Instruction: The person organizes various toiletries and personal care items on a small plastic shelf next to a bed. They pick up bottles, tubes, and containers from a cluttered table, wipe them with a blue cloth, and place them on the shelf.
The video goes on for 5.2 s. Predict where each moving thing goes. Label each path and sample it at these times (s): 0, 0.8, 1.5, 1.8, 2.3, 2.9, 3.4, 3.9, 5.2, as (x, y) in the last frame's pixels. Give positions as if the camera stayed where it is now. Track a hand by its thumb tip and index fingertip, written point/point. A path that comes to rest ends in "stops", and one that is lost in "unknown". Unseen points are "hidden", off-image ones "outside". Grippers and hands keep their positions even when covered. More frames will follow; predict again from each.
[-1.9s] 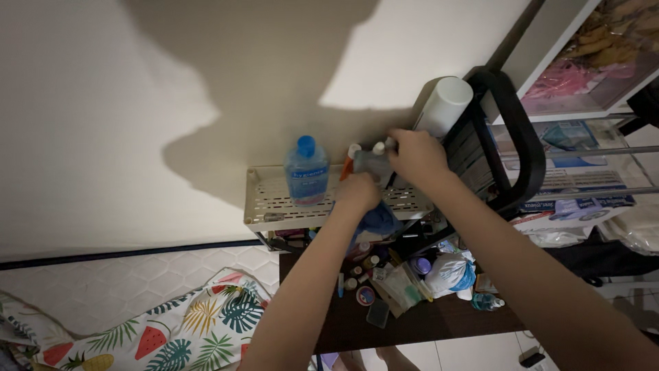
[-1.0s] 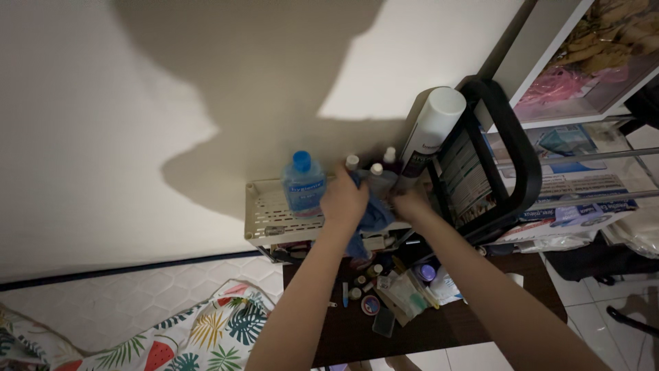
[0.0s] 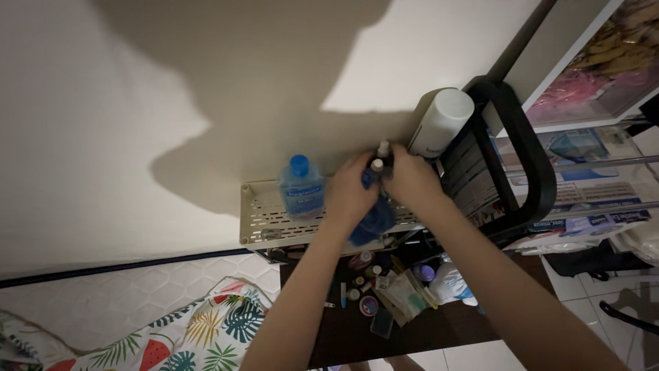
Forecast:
blue cloth: (375, 218) (351, 231) (332, 306) (275, 302) (269, 350) (296, 336) (299, 335) (302, 326) (356, 279)
grey spouted pouch: (378, 180) (381, 194) (307, 260) (233, 270) (234, 309) (264, 289) (264, 289) (271, 278) (339, 243)
purple spouted pouch: (384, 158) (392, 173) (314, 245) (242, 246) (225, 293) (251, 277) (248, 275) (261, 261) (358, 222)
small orange bottle with white cap: hidden hidden (342, 203) (342, 203) (341, 211) (343, 176) (340, 175) stops
left hand: (376, 183)/(371, 150) (360, 201)/(359, 156) (331, 271)/(319, 253) (258, 273)/(248, 265) (250, 316)/(243, 309) (280, 301)/(273, 292) (278, 301)/(266, 291) (287, 291)/(283, 283) (357, 248)/(340, 228)
right hand: (382, 175)/(392, 148) (399, 184)/(397, 174) (325, 268)/(318, 252) (358, 216)/(357, 209) (326, 203)/(350, 211) (343, 182)/(341, 163) (349, 175)/(342, 156) (347, 181)/(345, 154) (381, 200)/(380, 188)

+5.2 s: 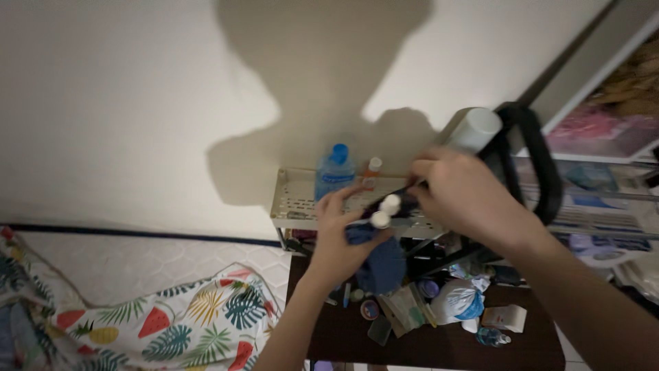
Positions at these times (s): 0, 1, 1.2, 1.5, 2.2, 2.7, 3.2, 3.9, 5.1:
blue cloth: (381, 263) (396, 255) (370, 276) (372, 257) (364, 246) (363, 248) (365, 245) (363, 245) (360, 242)
grey spouted pouch: (371, 228) (413, 206) (414, 188) (401, 189) (395, 187) (396, 185) (394, 182) (393, 181) (398, 183)
purple spouted pouch: (391, 211) (437, 186) (433, 164) (413, 172) hidden hidden hidden hidden hidden
black sachet pouch: (399, 196) (416, 174) (414, 155) (399, 163) (401, 162) (400, 161) hidden hidden hidden
left hand: (386, 235)/(374, 214) (399, 217)/(393, 195) (369, 240)/(375, 210) (389, 230)/(397, 205) (410, 231)/(401, 186) (410, 231)/(403, 199) (410, 230)/(400, 195) (409, 229)/(401, 193) (407, 229)/(405, 191)
right hand: (416, 195)/(417, 185) (420, 198)/(422, 182) (421, 169)/(430, 149) (409, 177)/(413, 159) (409, 177)/(414, 169) (418, 168)/(418, 164) (418, 167)/(417, 162) (407, 163)/(418, 163) (412, 169)/(419, 163)

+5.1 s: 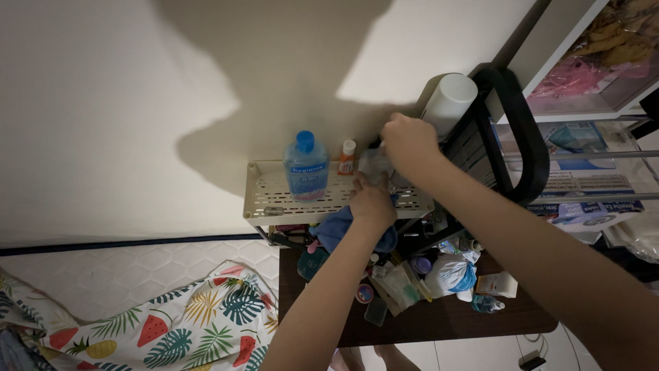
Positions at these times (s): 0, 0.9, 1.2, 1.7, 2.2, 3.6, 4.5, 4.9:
blue cloth: (342, 229) (341, 228) (340, 228) (345, 237) (350, 229) (360, 219) (366, 209) (367, 211)
grey spouted pouch: (374, 164) (374, 163) (373, 165) (377, 173) (380, 165) (371, 158) (378, 167) (381, 179)
purple spouted pouch: hidden hidden hidden hidden (389, 195) (393, 182) (419, 173) (399, 122)
left hand: (388, 210)/(382, 171) (386, 209)/(382, 172) (384, 207)/(383, 173) (382, 220)/(376, 203) (364, 197)/(349, 188) (363, 194)/(363, 168) (359, 184)/(356, 167) (359, 189)/(359, 176)
right hand: (385, 148)/(391, 141) (389, 145)/(394, 128) (386, 144)/(387, 138) (377, 161)/(390, 147) (386, 138)/(414, 138) (402, 172)/(412, 164) (414, 161)/(435, 160) (414, 100)/(430, 96)

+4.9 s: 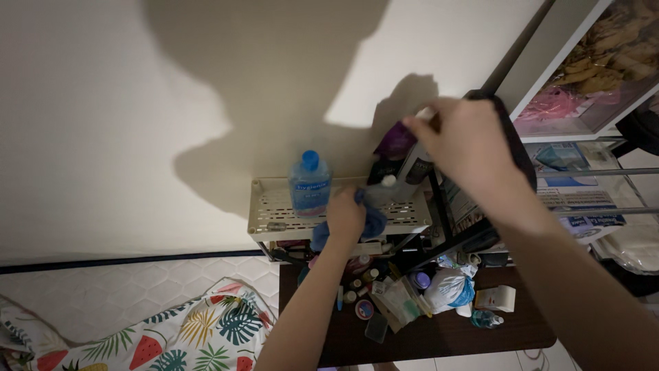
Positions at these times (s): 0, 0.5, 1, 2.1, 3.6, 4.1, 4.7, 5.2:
blue cloth: (367, 225) (365, 226) (370, 216) (332, 265) (336, 300) stops
grey spouted pouch: (378, 195) (382, 197) (379, 188) (396, 193) (388, 191) (387, 192) (381, 192) (377, 183)
purple spouted pouch: (396, 140) (379, 170) (374, 166) (391, 165) stops
left hand: (357, 204)/(357, 191) (360, 205)/(362, 191) (367, 194)/(364, 179) (380, 252)/(375, 234) (364, 167)/(349, 150) (358, 181)/(360, 177) (351, 183)/(352, 172) (359, 187)/(350, 164)
right hand: (410, 121)/(423, 117) (383, 161)/(394, 160) (386, 164)/(386, 160) (348, 202)/(349, 202) (400, 184)/(404, 171) (386, 208)/(395, 200) (372, 190)/(371, 206) (375, 184)/(367, 200)

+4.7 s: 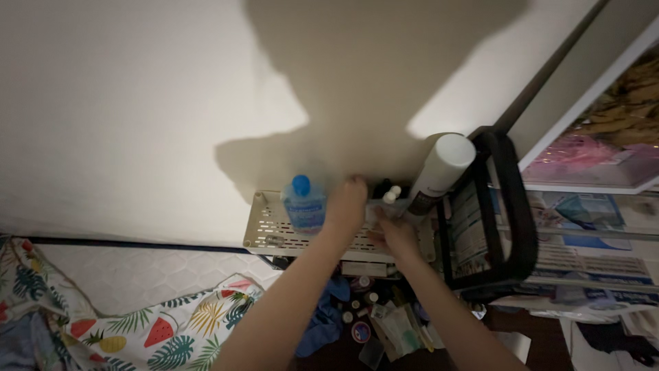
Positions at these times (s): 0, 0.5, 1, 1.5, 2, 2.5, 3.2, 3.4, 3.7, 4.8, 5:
grey spouted pouch: (386, 212) (384, 202) (382, 201) (380, 201) (388, 198) stops
clear bottle of pink liquid: hidden hidden hidden hidden hidden hidden hidden (453, 353) (453, 353) (358, 299) (355, 316)
left hand: (355, 200)/(357, 189) (361, 206)/(354, 181) (358, 207)/(345, 180) (360, 212)/(351, 187) (358, 231)/(351, 214) (332, 308)/(328, 297) outside outside outside (260, 343)/(260, 333) (294, 310)/(289, 294)
right hand: (377, 209)/(376, 225) (382, 202)/(373, 217) (384, 205)/(378, 216) (384, 214)/(382, 225) (378, 250)/(373, 237) (522, 364)/(499, 349) (515, 352)/(505, 335) (499, 349)/(488, 333) (478, 336)/(466, 324) (383, 292)/(370, 280) (387, 301)/(383, 285)

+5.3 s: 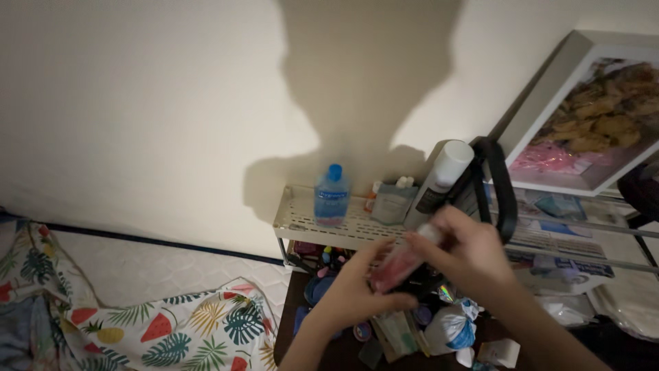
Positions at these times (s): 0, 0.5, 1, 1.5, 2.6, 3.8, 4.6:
blue cloth: (315, 295) (315, 295) (322, 316) (272, 268) (389, 338) outside (444, 365)
clear bottle of pink liquid: (402, 262) (286, 277) (247, 348) (257, 250) (430, 319) outside outside
left hand: (408, 297)/(391, 240) (294, 288)/(286, 277) (260, 340)/(250, 328) (286, 266)/(280, 249) (356, 273)/(370, 253) outside (387, 275)/(396, 258)
right hand: (411, 238)/(425, 237) (341, 307)/(341, 301) (342, 304)/(345, 291) (289, 301)/(264, 278) (378, 318)/(365, 319) outside (435, 289)/(428, 289)

